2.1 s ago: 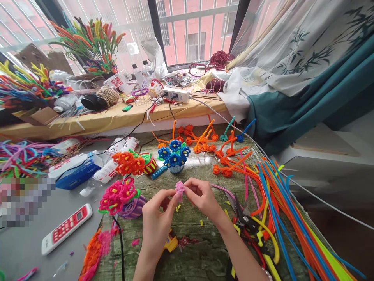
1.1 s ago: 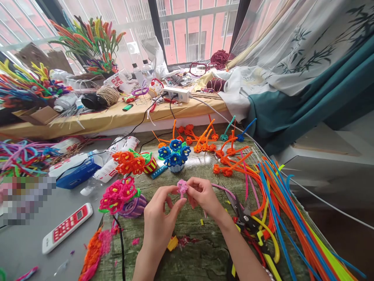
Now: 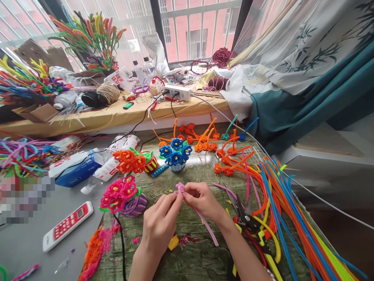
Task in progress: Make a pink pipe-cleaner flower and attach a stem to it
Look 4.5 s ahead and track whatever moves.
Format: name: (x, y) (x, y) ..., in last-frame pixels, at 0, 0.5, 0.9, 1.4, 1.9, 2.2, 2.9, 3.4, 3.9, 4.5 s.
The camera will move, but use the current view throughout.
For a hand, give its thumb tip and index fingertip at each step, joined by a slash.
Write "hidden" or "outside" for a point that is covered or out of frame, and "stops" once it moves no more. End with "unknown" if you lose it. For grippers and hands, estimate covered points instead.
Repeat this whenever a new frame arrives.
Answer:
pink pipe-cleaner flower: (181, 188) (181, 187) (180, 187) (178, 190) (178, 191) (176, 197) (175, 203) (178, 199) (179, 203) (180, 209)
left hand: (172, 203)/(185, 198) (174, 204)/(186, 197) (176, 203)/(186, 195) (175, 203)/(180, 202) (175, 203)/(178, 200) (165, 201)/(174, 205) (174, 197)/(171, 203) (167, 199)/(169, 205) (176, 205)/(183, 203) (178, 214)/(184, 210)
right hand: (179, 193)/(182, 202) (181, 192)/(182, 198) (181, 194)/(182, 201) (180, 196)/(182, 203) (180, 198)/(184, 205) (178, 204)/(181, 212) (176, 206)/(179, 212) (179, 202)/(179, 206) (179, 207)/(182, 213) (183, 214)/(187, 219)

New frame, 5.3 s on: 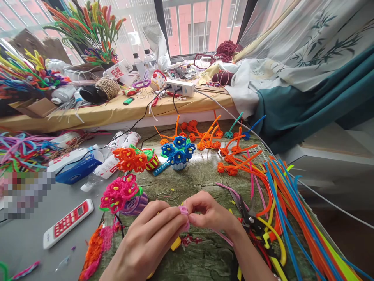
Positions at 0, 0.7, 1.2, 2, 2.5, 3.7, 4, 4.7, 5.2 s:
pink pipe-cleaner flower: (185, 216) (182, 216) (182, 208) (191, 214) (180, 205) (181, 210) (184, 213) (187, 216) (181, 208)
left hand: (179, 228)/(191, 221) (177, 217)/(177, 225) (175, 215)/(170, 202) (191, 226)/(191, 209) (181, 212)/(181, 210) (179, 210)/(178, 215) (181, 218)/(182, 214) (186, 221)/(184, 211) (180, 213)/(179, 203)
right hand: (184, 221)/(190, 225) (184, 218)/(187, 223) (184, 212)/(183, 216) (191, 220)/(191, 231) (183, 208)/(184, 220) (185, 216)/(189, 225) (188, 214)/(185, 225) (187, 216)/(183, 222) (184, 209)/(178, 201)

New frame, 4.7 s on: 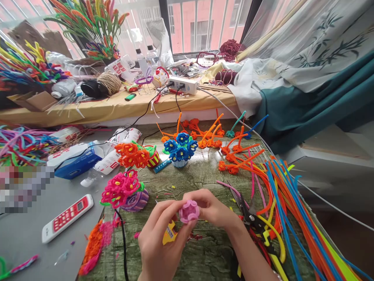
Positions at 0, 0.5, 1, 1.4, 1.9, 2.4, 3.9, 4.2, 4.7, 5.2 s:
pink pipe-cleaner flower: (189, 212) (183, 203) (181, 199) (182, 199) (185, 201) (185, 201) (180, 205) (181, 206) (180, 196) (181, 197)
left hand: (189, 217)/(187, 206) (183, 209)/(182, 199) (182, 204)/(182, 193) (180, 205)/(181, 199) (181, 208)/(183, 203) (179, 209)/(181, 206) (169, 210)/(182, 207) (171, 211)/(184, 211) (176, 202)/(175, 195) (175, 204)/(175, 196)
right hand: (190, 211)/(186, 218) (187, 205)/(181, 197) (184, 207)/(180, 197) (185, 203)/(180, 192) (186, 207)/(182, 195) (183, 205)/(180, 194) (184, 202)/(172, 201) (185, 201)/(174, 205) (184, 197)/(173, 186) (179, 200)/(169, 191)

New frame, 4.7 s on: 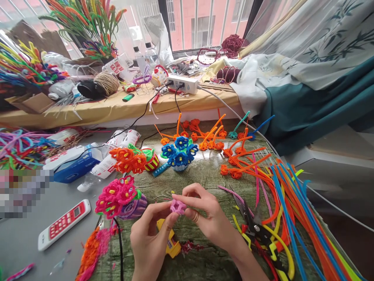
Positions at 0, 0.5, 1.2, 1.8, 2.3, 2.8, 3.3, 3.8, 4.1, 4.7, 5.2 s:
pink pipe-cleaner flower: (178, 208) (180, 208) (180, 208) (176, 208) (176, 218) (177, 208) (175, 212) (176, 213) (176, 213) (188, 213) (192, 221)
left hand: (175, 213)/(173, 206) (174, 216)/(173, 207) (177, 217)/(182, 216) (175, 211)/(175, 219) (176, 221)/(174, 230) (173, 218)/(178, 218) (175, 216)/(178, 222) (174, 217)/(174, 229) (176, 217)/(175, 221) (190, 220)/(186, 202) (192, 231)/(186, 206)
right hand: (183, 210)/(170, 196) (177, 213)/(166, 202) (176, 215)/(172, 226) (176, 216)/(167, 211) (185, 210)/(172, 219) (181, 209)/(172, 214) (178, 211)/(183, 223) (178, 211)/(183, 223) (178, 212)/(183, 224) (185, 216)/(184, 226) (183, 217)/(193, 229)

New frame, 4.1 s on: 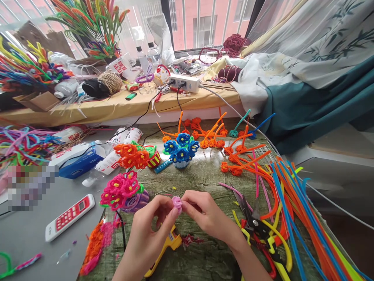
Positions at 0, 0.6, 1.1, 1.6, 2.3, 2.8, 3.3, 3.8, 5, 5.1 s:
pink pipe-cleaner flower: (177, 205) (188, 205) (193, 212) (187, 212) (189, 215) (190, 217) (195, 219) (198, 223) (184, 202) (182, 201)
left hand: (177, 209)/(176, 213) (191, 212)/(187, 195) (193, 221)/(187, 198) (180, 213)/(183, 206) (180, 215)/(188, 210) (179, 219)/(185, 215) (180, 220)/(187, 215) (192, 230)/(187, 231) (179, 211)/(182, 213) (178, 211)/(182, 212)
right hand: (179, 205)/(184, 216) (187, 206)/(185, 217) (185, 208)/(194, 220) (185, 207)/(183, 217) (189, 200)/(185, 215) (188, 208)/(185, 220) (186, 224)/(192, 229) (193, 231)/(192, 233) (182, 205)/(187, 220) (181, 204)/(188, 222)

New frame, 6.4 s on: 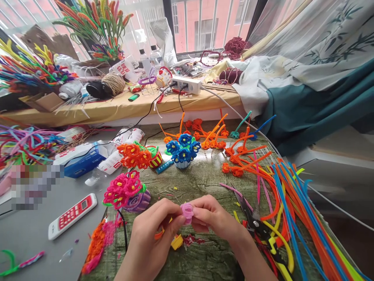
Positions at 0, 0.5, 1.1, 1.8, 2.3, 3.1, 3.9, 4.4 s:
pink pipe-cleaner flower: (187, 213) (187, 213) (184, 208) (188, 214) (186, 215) (183, 206) (183, 216) (180, 213)
left hand: (182, 214)/(184, 226) (183, 219)/(184, 231) (177, 218)/(184, 227) (186, 213)/(182, 228) (188, 214)/(182, 231) (174, 211)/(175, 218) (182, 218)/(179, 233) (177, 217)/(180, 235)
right hand: (188, 210)/(202, 226) (187, 209)/(202, 223) (184, 208)/(198, 224) (188, 213)/(207, 221) (190, 218)/(206, 222) (187, 209)/(189, 223) (188, 222)/(200, 228) (185, 221)/(195, 230)

